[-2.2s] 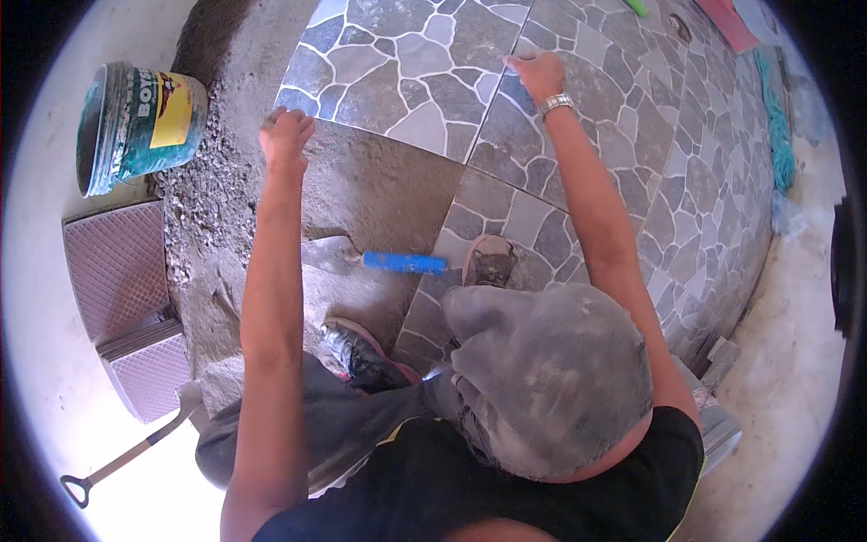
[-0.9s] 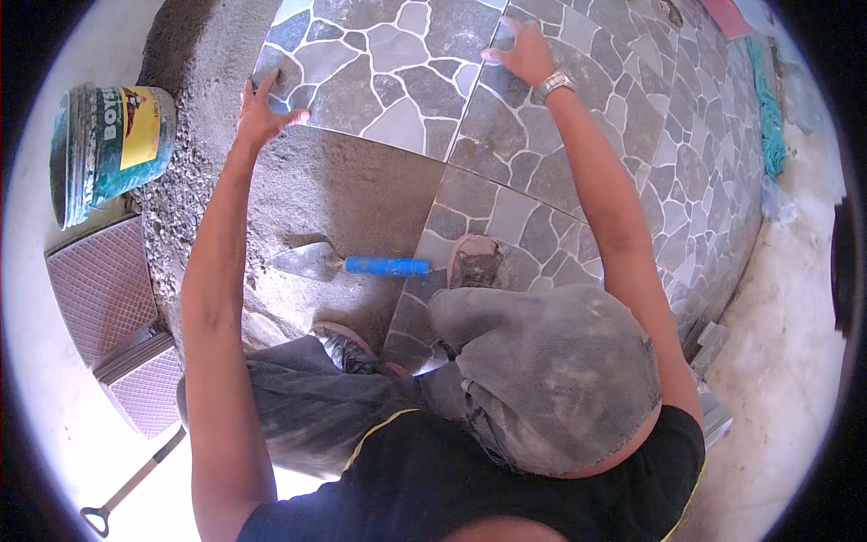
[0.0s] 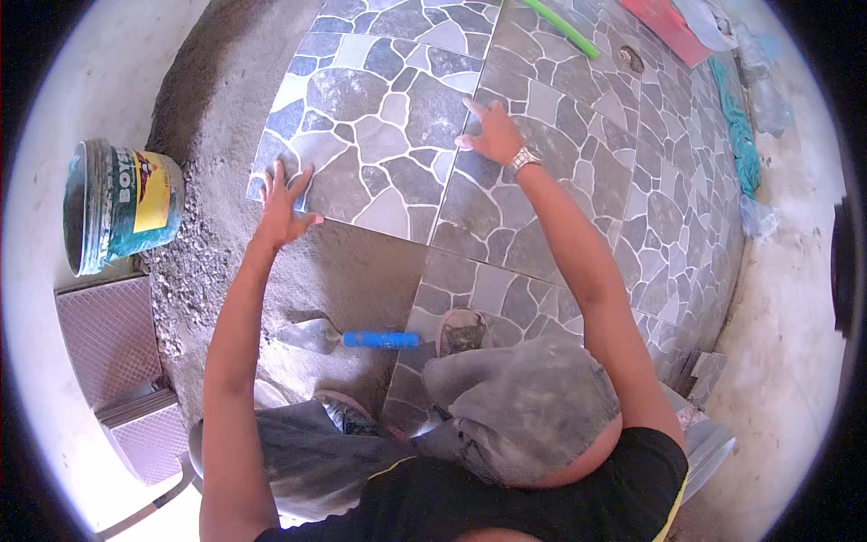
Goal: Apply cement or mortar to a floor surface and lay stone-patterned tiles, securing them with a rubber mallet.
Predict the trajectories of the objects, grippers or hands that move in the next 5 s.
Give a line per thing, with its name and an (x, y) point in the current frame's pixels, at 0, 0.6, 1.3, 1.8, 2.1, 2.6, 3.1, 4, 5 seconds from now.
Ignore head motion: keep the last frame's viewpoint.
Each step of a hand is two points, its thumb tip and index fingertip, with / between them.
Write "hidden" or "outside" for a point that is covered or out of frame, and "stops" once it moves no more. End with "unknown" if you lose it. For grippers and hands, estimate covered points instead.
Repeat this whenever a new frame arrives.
green rubber mallet: (553, 19) (553, 19) (553, 19) outside (473, 71) (372, 130) (336, 118) (380, 128) (421, 140)
left hand: (320, 222)/(311, 167) (320, 218)/(312, 163) (355, 202)/(320, 140) (357, 203)/(321, 142) (356, 194)/(321, 134) (356, 181)/(319, 129) (354, 182)/(312, 122) (345, 179)/(310, 121) (333, 181)/(303, 130)
right hand: (458, 143)/(467, 99) (458, 142)/(468, 100) (551, 52)/(562, 47) (543, 41)/(552, 41) (485, 129)/(493, 146) (409, 157)/(424, 180) (376, 148)/(385, 170) (410, 154)/(424, 179) (452, 178)/(469, 190)

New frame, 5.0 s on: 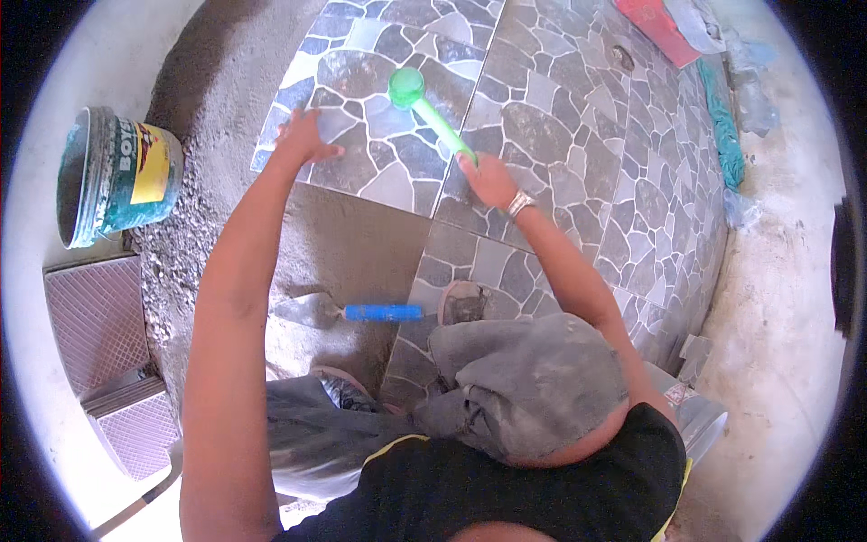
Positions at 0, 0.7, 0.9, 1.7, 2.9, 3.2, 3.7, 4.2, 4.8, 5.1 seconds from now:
green rubber mallet: (432, 119) (395, 106) (382, 84) (373, 86) (409, 117) stops
right hand: (459, 157)/(473, 170) (425, 135)/(432, 148) (417, 130)/(423, 143) (399, 127)/(413, 137) (480, 130)/(491, 112) (486, 131)/(498, 112) (465, 126)/(479, 111) (448, 128)/(464, 110) (501, 9)/(506, 12) (502, 3)/(507, 7)

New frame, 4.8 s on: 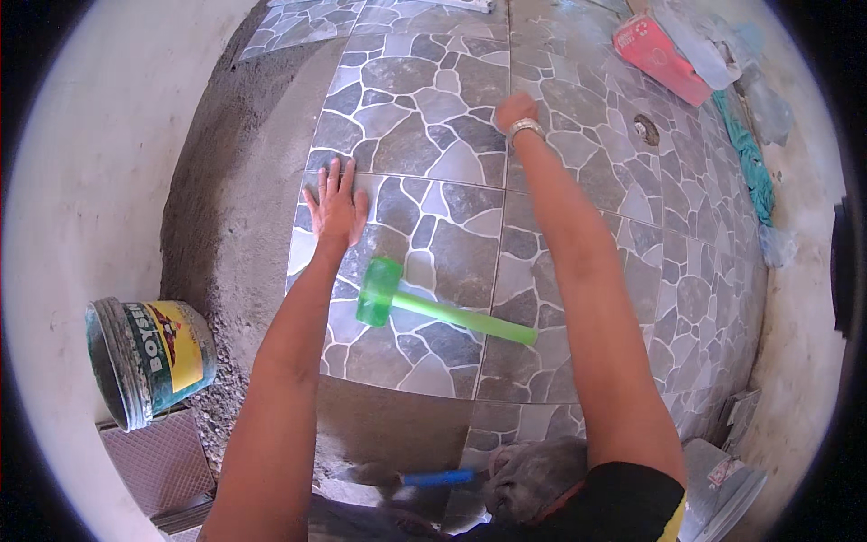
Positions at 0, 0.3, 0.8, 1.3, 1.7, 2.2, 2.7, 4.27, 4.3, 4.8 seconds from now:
green rubber mallet: (431, 309) (431, 309) (431, 309) (439, 301) (609, 84) (582, 102) (592, 106) (583, 85) (583, 83) (596, 96)
right hand: (498, 107)/(504, 108) (497, 99)/(504, 100) (516, 98)/(528, 101) (412, 305)/(418, 273) (593, 85)/(592, 84) (602, 93)/(597, 98) (607, 95)/(603, 101) (599, 74)/(597, 86) (600, 74)/(598, 85) (608, 81)/(604, 92)

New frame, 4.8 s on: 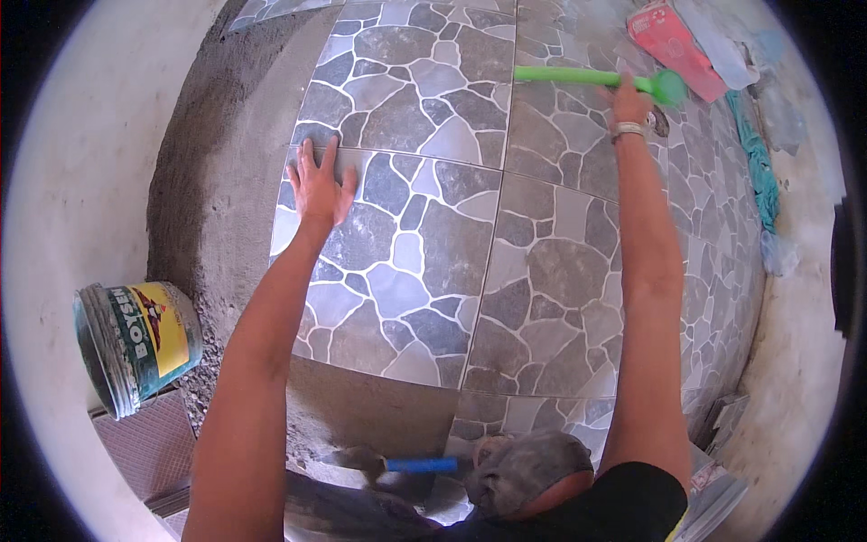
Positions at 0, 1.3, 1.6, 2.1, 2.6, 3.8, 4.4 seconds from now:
green rubber mallet: (606, 79) (612, 85) (626, 139) (591, 218) (595, 192) (594, 191) (615, 205)
left hand: (348, 170)/(330, 140) (350, 169)/(330, 138) (343, 171)/(325, 141) (344, 164)/(331, 138) (338, 278)/(304, 252) (326, 284)/(292, 266) (327, 284)/(294, 263)
right hand: (619, 64)/(614, 75) (625, 78)/(618, 83) (643, 139)/(636, 138) (612, 225)/(604, 223) (617, 216)/(605, 210) (614, 215)/(609, 210) (636, 221)/(621, 225)

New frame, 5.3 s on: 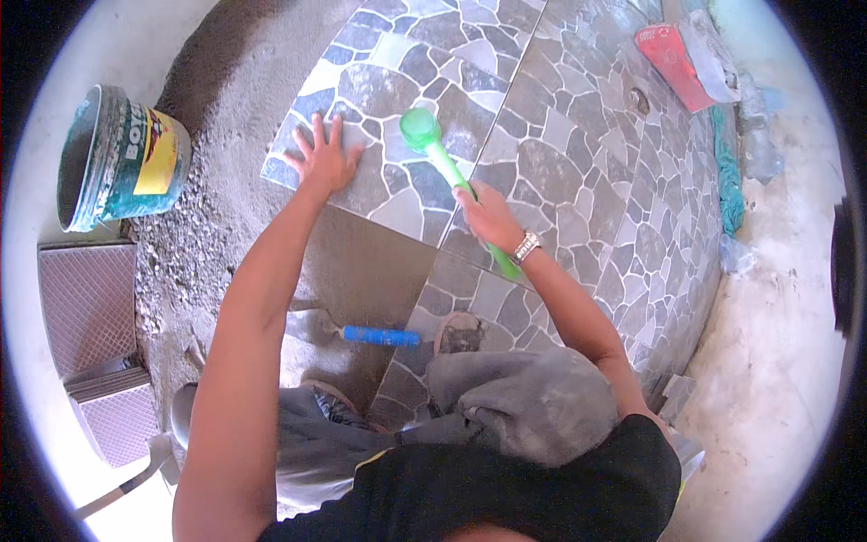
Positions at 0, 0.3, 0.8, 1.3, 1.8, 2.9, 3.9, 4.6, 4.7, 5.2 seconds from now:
green rubber mallet: (447, 168) (434, 124) (395, 103) (452, 175) (432, 177) (444, 195) (525, 47) (526, 56) (516, 63) (518, 61)
left hand: (358, 146)/(335, 116) (376, 166)/(343, 112) (372, 171)/(341, 117) (373, 163)/(341, 112) (370, 160)/(340, 128) (393, 59)/(353, 35) (381, 56)/(349, 31) (439, 34)/(394, 21) (431, 25)/(393, 14) (431, 16)/(399, 3)
right hand: (457, 189)/(463, 206) (450, 149)/(451, 156) (415, 133)/(421, 142) (471, 204)/(487, 213) (462, 191)/(491, 178) (484, 195)/(475, 195) (534, 63)/(540, 74) stops

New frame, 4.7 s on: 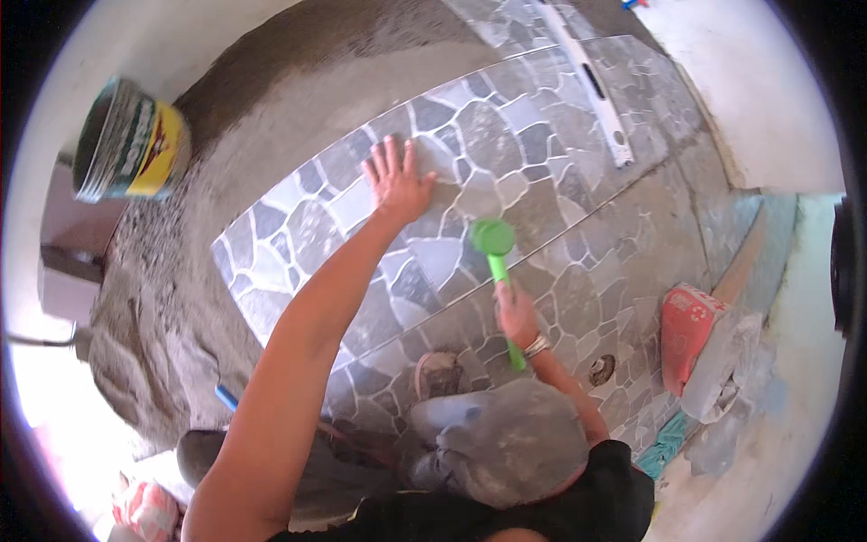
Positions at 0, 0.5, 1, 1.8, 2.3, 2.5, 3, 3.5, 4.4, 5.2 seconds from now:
green rubber mallet: (499, 271) (498, 273) (516, 258) (476, 299) (510, 278) (515, 273) (497, 257) (564, 256) (573, 260) (513, 382)
blue-handled trowel: (221, 390) (221, 390) (221, 390) (221, 390) (221, 390) (221, 390) (221, 390) (221, 390) (221, 390) (199, 341)
left hand: (442, 179)/(414, 142) (448, 169)/(428, 133) (383, 225)/(363, 190) (285, 285)/(261, 265) (336, 256)/(309, 226) (431, 255)/(413, 198) (434, 263)/(424, 201) (420, 293)/(423, 252) (160, 342)/(159, 340) (235, 361)/(227, 361)
right hand: (505, 286)/(503, 295) (502, 288)/(503, 296) (512, 278)/(516, 278) (485, 317)/(485, 333) (508, 296)/(504, 307) (522, 292)/(517, 302) (499, 282)/(506, 282) (557, 286)/(568, 290) (561, 317)/(571, 312) (538, 470)/(538, 430)

